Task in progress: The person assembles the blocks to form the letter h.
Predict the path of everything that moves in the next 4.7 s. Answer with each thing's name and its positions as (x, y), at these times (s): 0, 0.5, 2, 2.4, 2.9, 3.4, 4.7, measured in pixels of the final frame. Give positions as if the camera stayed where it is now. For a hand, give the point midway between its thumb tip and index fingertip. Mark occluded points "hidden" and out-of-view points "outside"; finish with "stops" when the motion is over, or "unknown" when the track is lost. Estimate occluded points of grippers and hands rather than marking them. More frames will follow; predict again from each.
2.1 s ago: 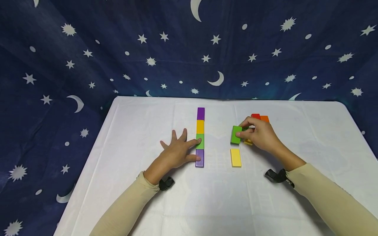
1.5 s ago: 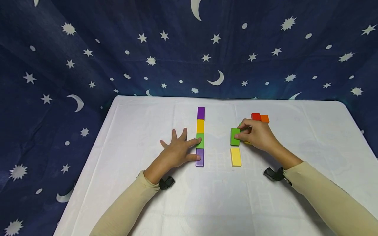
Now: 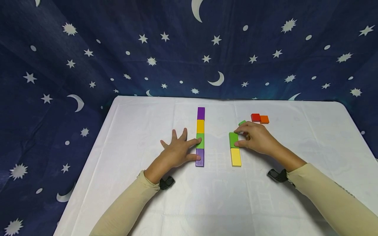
right hand: (237, 140) (237, 140) (235, 146) (235, 146) (236, 146) (243, 138) (255, 137)

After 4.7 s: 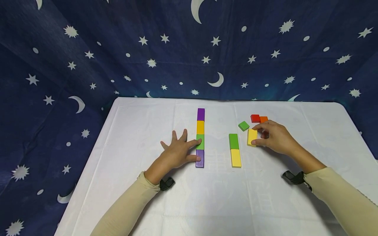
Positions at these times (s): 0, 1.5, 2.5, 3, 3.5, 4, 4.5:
long yellow block: (252, 137) (236, 124) (216, 121) (214, 121) stops
right hand: (255, 137) (241, 124) (221, 118) (218, 119) stops

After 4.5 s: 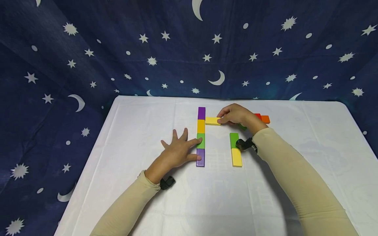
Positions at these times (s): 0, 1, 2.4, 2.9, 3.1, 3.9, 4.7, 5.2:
small green square block: (244, 127) (244, 127) (244, 127) (244, 127) (244, 127) (244, 127) (244, 125) (234, 119)
right hand: (219, 120) (219, 120) (218, 121) (219, 120) (220, 117) (243, 122) (245, 125) (234, 117)

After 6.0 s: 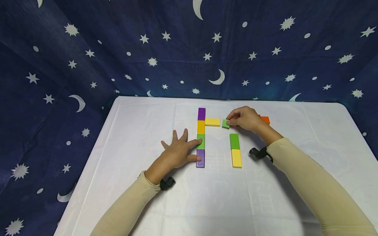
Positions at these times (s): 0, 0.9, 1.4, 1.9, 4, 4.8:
right hand: (229, 122) (230, 123) (229, 123) (228, 123) (228, 123) (238, 115)

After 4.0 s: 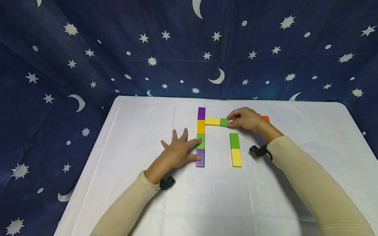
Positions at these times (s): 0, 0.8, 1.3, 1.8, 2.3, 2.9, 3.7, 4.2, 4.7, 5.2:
red square block: hidden hidden (256, 118) (256, 118) (257, 119) (252, 119) (242, 121) (237, 123) (232, 124) (232, 124)
right hand: (228, 123) (238, 114) (256, 112) (258, 116) (259, 118) (254, 117) (242, 120) (238, 122) (235, 123) (235, 122)

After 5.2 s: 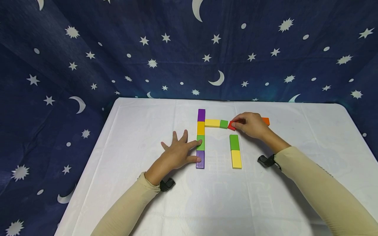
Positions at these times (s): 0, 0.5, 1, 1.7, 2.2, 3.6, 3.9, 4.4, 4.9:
right hand: (234, 123) (238, 126) (237, 126) (237, 126) (236, 126) (256, 110) (264, 112) (267, 118) (266, 121)

